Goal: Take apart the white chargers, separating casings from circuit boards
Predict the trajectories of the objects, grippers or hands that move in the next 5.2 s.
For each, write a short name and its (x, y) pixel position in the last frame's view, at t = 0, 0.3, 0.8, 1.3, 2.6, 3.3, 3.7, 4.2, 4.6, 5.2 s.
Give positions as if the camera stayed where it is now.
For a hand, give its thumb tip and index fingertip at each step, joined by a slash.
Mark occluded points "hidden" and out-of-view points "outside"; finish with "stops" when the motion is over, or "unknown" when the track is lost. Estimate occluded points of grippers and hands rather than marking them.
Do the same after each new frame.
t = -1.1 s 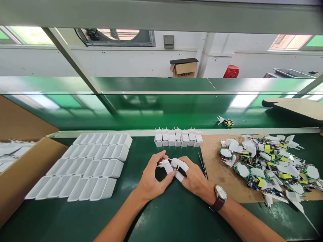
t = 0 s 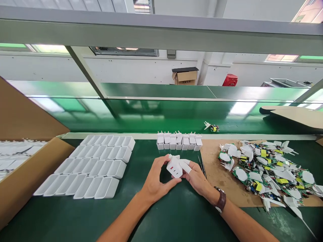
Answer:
white assembled charger: (175, 167) (174, 168) (175, 165) (174, 167) (154, 142) stops
circuit board with white plug cap: (213, 128) (213, 128) (213, 128) (213, 128) (213, 128) (195, 119) (193, 180) (174, 177) (172, 173) (177, 169)
white charger casing: (112, 188) (112, 188) (112, 188) (112, 188) (112, 188) (112, 188) (112, 188) (110, 188) (109, 189) (160, 166)
left hand: (177, 177)/(168, 155) (177, 177)/(167, 156) (175, 173)/(176, 166) (176, 174)/(178, 168) (167, 124)/(165, 121) (186, 120)/(184, 115) (184, 161)/(179, 159) (123, 162)/(120, 156) (111, 194)/(109, 198) (162, 175)/(164, 154)
right hand: (179, 162)/(172, 163) (179, 163)/(172, 166) (177, 175)/(178, 158) (173, 180)/(173, 155) (170, 184)/(166, 170) (169, 185)/(167, 170) (185, 158)/(177, 154) (174, 181)/(173, 162) (177, 177)/(172, 162) (185, 172)/(178, 157)

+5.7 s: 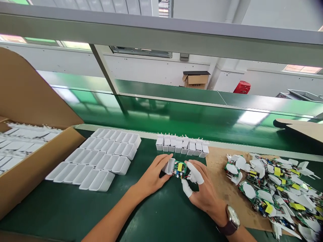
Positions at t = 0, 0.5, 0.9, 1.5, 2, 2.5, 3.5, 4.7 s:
circuit board with white plug cap: (181, 169) (179, 170) (180, 169) (180, 173) (174, 167) (170, 164) (176, 170) (174, 176)
white charger casing: (170, 166) (170, 168) (171, 168) (175, 171) (170, 171) (167, 174) (176, 170) (168, 175)
left hand: (170, 172)/(173, 155) (170, 174)/(174, 157) (169, 175)/(174, 158) (174, 179)/(179, 162) (170, 168)/(174, 155) (173, 176)/(166, 149) (165, 165)/(168, 162) (170, 185)/(175, 168)
right hand: (189, 178)/(186, 162) (187, 179)/(183, 162) (187, 178)/(183, 162) (184, 181)/(182, 163) (180, 178)/(173, 167) (177, 176)/(170, 168) (177, 178)/(176, 164) (177, 180)/(176, 178)

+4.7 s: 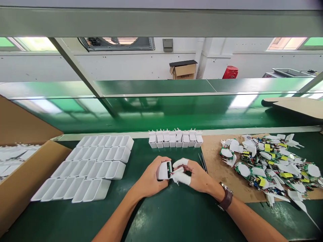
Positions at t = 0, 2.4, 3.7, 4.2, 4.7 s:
circuit board with white plug cap: (170, 171) (197, 194) (216, 240) (215, 211) (215, 194)
white charger casing: (164, 171) (191, 191) hidden hidden (164, 195)
red-handled pliers: hidden outside (236, 237) (247, 229) (257, 222)
left hand: (168, 180)/(171, 163) (195, 196)/(204, 181) (209, 231)/(232, 217) unknown
right hand: (174, 174)/(173, 172) outside/(297, 214) outside unknown

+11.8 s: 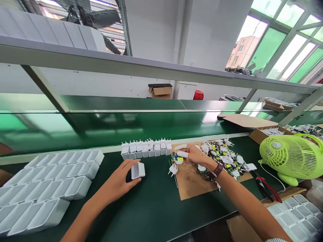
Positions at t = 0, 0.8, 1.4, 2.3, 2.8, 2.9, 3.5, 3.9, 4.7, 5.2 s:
white charger casing: (138, 171) (125, 174) (126, 175) (128, 175) (133, 174) stops
circuit board with white plug cap: (178, 160) (143, 178) (137, 172) (139, 173) (141, 168) stops
left hand: (139, 176)/(141, 162) (125, 181)/(130, 164) (128, 181)/(132, 163) (128, 184)/(131, 169) (135, 180)/(137, 164) (136, 179)/(137, 165) stops
right hand: (175, 154)/(174, 154) (153, 180)/(139, 171) (144, 180)/(145, 164) (149, 177)/(139, 165) (151, 176)/(141, 166) (150, 176)/(141, 166) (152, 175)/(141, 163) stops

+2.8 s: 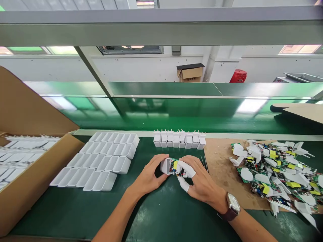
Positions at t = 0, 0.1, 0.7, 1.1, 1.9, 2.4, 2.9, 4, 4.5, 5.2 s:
white charger casing: (166, 165) (166, 166) (167, 166) (167, 166) (167, 167) (167, 167) (168, 167) (170, 167) (173, 165) (172, 164)
circuit board with white plug cap: (176, 167) (176, 167) (176, 165) (177, 165) (176, 165) (176, 165) (176, 165) (170, 161) (173, 160) (171, 162)
left hand: (167, 172)/(169, 157) (168, 172)/(170, 158) (167, 172)/(172, 158) (168, 171)/(172, 158) (168, 172)/(172, 158) (169, 172)/(172, 158) (169, 173)/(173, 159) (166, 163)/(170, 155) (175, 177)/(165, 150) (171, 168)/(170, 158)
right hand: (185, 175)/(176, 163) (185, 176)/(176, 163) (186, 174)/(175, 160) (186, 174)/(176, 159) (184, 174)/(176, 160) (184, 174)/(176, 157) (183, 174)/(175, 159) (176, 173)/(170, 164) (181, 172)/(172, 164) (180, 171)/(174, 163)

